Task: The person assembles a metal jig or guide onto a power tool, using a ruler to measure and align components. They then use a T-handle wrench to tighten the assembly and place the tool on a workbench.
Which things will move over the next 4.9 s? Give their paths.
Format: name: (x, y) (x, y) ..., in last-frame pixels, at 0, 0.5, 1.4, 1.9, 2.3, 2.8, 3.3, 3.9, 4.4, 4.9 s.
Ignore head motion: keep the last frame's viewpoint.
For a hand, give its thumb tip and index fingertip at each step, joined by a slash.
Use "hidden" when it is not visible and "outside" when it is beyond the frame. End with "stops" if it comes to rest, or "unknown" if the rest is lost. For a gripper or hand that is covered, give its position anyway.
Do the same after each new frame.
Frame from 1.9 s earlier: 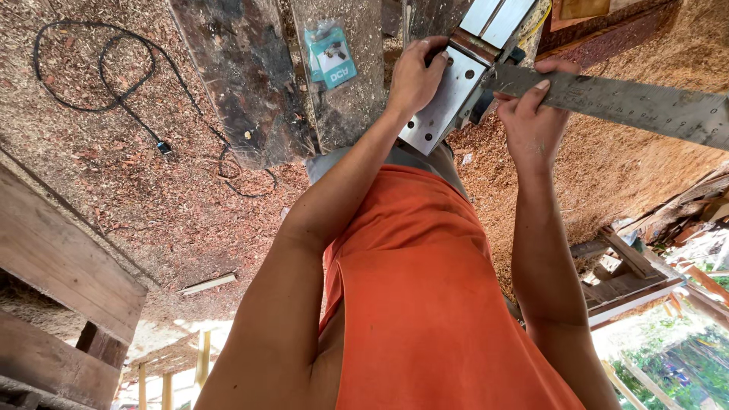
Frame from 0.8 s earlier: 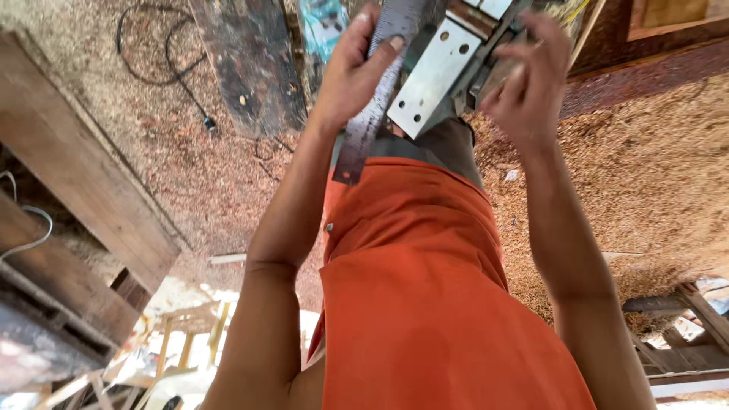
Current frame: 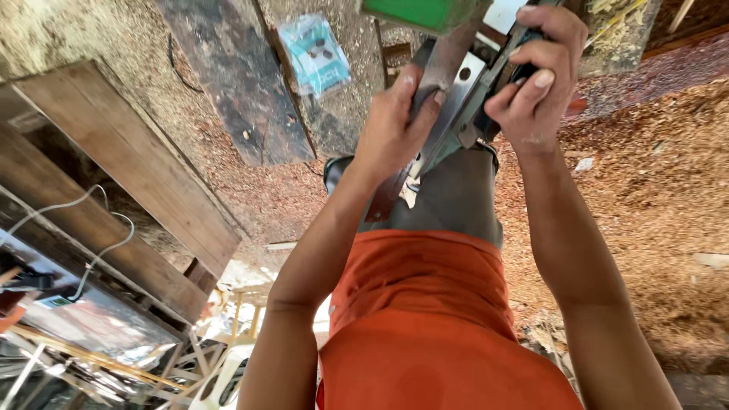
steel try square with green handle: (439, 74) (453, 66) (458, 65) (455, 69) (456, 64) (453, 65) (451, 67) (423, 47) (423, 50) (418, 52)
left hand: (437, 91)/(422, 85) (451, 83)/(441, 70) (452, 88)/(445, 72) (449, 90)/(442, 77) (449, 88)/(445, 76) (445, 89)/(438, 79) (443, 89)/(436, 82) (417, 69)/(407, 66) (418, 72)/(408, 68) (416, 72)/(405, 74)
right hand: (534, 59)/(519, 53) (540, 46)/(520, 50) (539, 54)/(512, 64) (527, 60)/(503, 75) (513, 62)/(502, 74) (514, 65)/(500, 76) (514, 65)/(502, 80) (523, 62)/(508, 72) (516, 65)/(505, 78) (511, 69)/(499, 84)

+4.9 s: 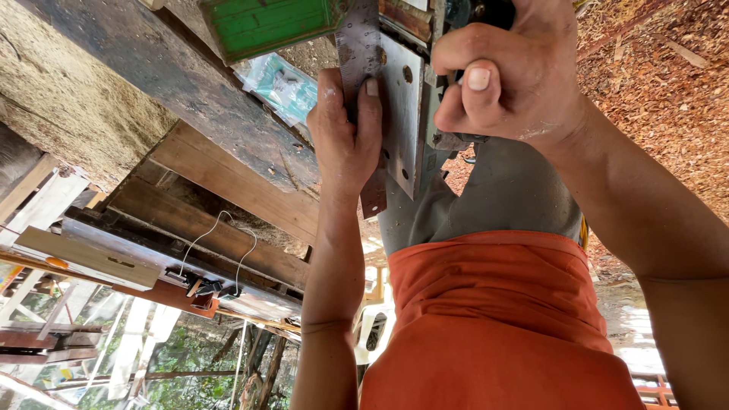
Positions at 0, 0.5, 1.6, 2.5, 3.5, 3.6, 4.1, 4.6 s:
steel try square with green handle: (359, 57) (355, 55) (384, 77) (381, 78) (372, 84) (386, 102) outside (683, 193)
left hand: (366, 81)/(353, 91) (364, 80)/(354, 88) (390, 106)/(376, 113) (389, 106)/(376, 112) (382, 116)/(371, 118) (400, 147)/(391, 141) (450, 254)/(453, 220) (395, 41)/outside
right hand: (459, 56)/(460, 72) (460, 61)/(454, 74) (458, 53)/(456, 66) (455, 59)/(448, 68) (484, 71)/(469, 56) (524, 128)/(498, 104) (574, 211)/(585, 185) (582, 129)/(661, 82)

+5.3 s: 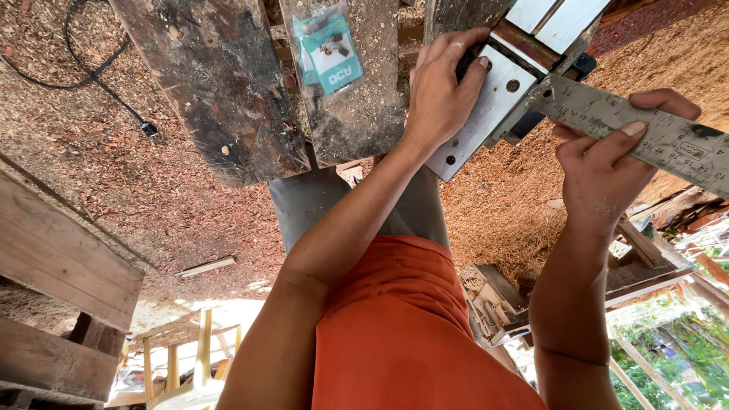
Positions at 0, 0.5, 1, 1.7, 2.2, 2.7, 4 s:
steel try square with green handle: (678, 146) (663, 164) (333, 70) (265, 53) stops
chrome T-handle wrench: hidden hidden hidden outside outside outside (562, 24)
left hand: (481, 62)/(483, 32) (477, 59)/(472, 23) (342, 108)/(334, 89) outside unknown
right hand: (635, 119)/(636, 108) (633, 153)/(645, 133) (456, 195)/(445, 181) outside outside (565, 109)/(557, 102) (592, 80)/(573, 70)

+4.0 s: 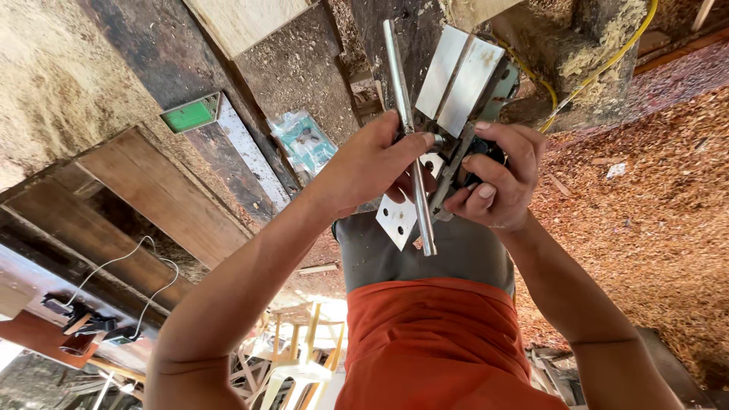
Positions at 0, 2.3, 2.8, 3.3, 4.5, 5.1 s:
steel try square with green handle: (241, 139) (241, 139) (241, 169) (427, 160) stops
electric hand planer with steel sole: (447, 139) (439, 145) (442, 138) (453, 152) stops
chrome T-handle wrench: (409, 137) hidden hidden (196, 55) stops
left hand: (428, 135)/(418, 150) (213, 84)/(172, 75) (249, 160)/(245, 162) (419, 176)/(406, 169) stops
right hand: (479, 176)/(471, 162) (486, 185)/(476, 170) (485, 173)/(476, 156) (478, 178)/(461, 163) (468, 188)/(461, 185) (463, 198)/(457, 189)

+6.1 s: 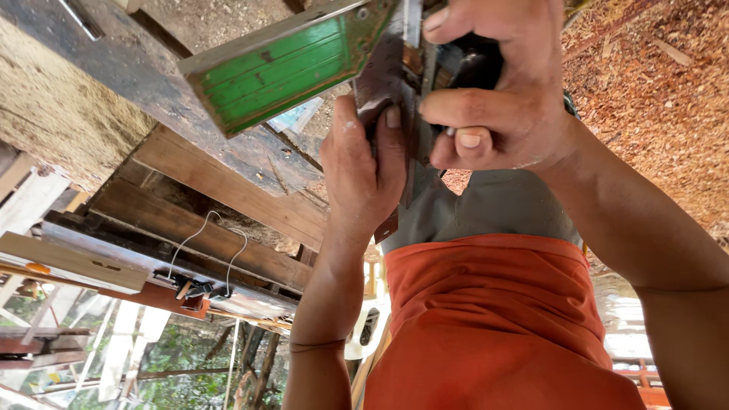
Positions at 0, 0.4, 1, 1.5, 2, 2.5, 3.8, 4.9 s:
steel try square with green handle: (379, 85) (350, 94) (373, 90) (369, 94) (371, 93) (400, 85) (400, 83) (338, 78)
electric hand planer with steel sole: (419, 66) (401, 69) (440, 55) (436, 57) (431, 59) (418, 72) (436, 68) (399, 66)
left hand: (392, 109)/(379, 104) (347, 122)/(333, 107) (354, 122)/(337, 124) (352, 123)/(337, 127) (352, 123)/(337, 125) (393, 118)/(370, 116) (400, 108)/(378, 108) (346, 89)/(337, 93)
right hand: (445, 149)/(433, 110) (459, 113)/(438, 76) (491, 92)/(473, 25) (491, 92)/(468, 26) (482, 88)/(453, 26) (480, 132)/(445, 89) (473, 124)/(460, 105) (467, 135)/(438, 111)

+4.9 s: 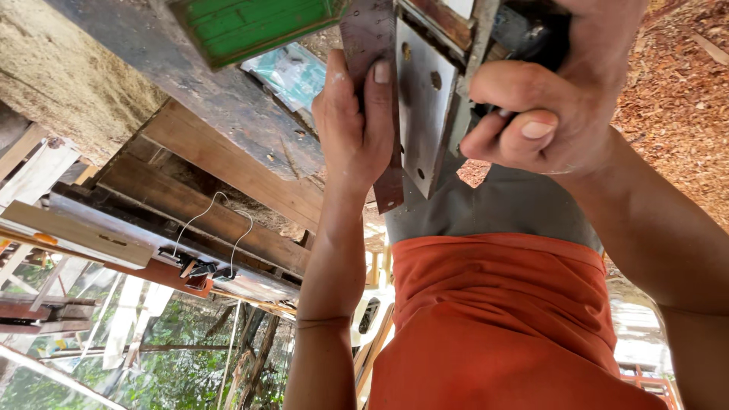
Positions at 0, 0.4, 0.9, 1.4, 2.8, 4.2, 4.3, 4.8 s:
steel try square with green handle: (369, 48) (378, 40) (376, 40) (377, 42) (381, 85) (406, 73) (421, 67) (432, 60)
electric hand planer with steel sole: (447, 32) (457, 37) (455, 34) (454, 36) (486, 25) (482, 31) (488, 33) (480, 39)
left hand: (378, 60)/(368, 64) (389, 57)/(373, 47) (385, 56)/(377, 62) (387, 59)/(375, 62) (382, 104)/(359, 101) (411, 107)/(386, 111) (427, 101)/(402, 101) (434, 88)/(406, 101)
right hand: (522, 115)/(483, 88) (520, 119)/(486, 92) (516, 128)/(480, 99) (495, 136)/(478, 100) (501, 130)/(533, 71) (534, 105)/(539, 39) (544, 84)/(538, 40) (557, 100)/(527, 49)

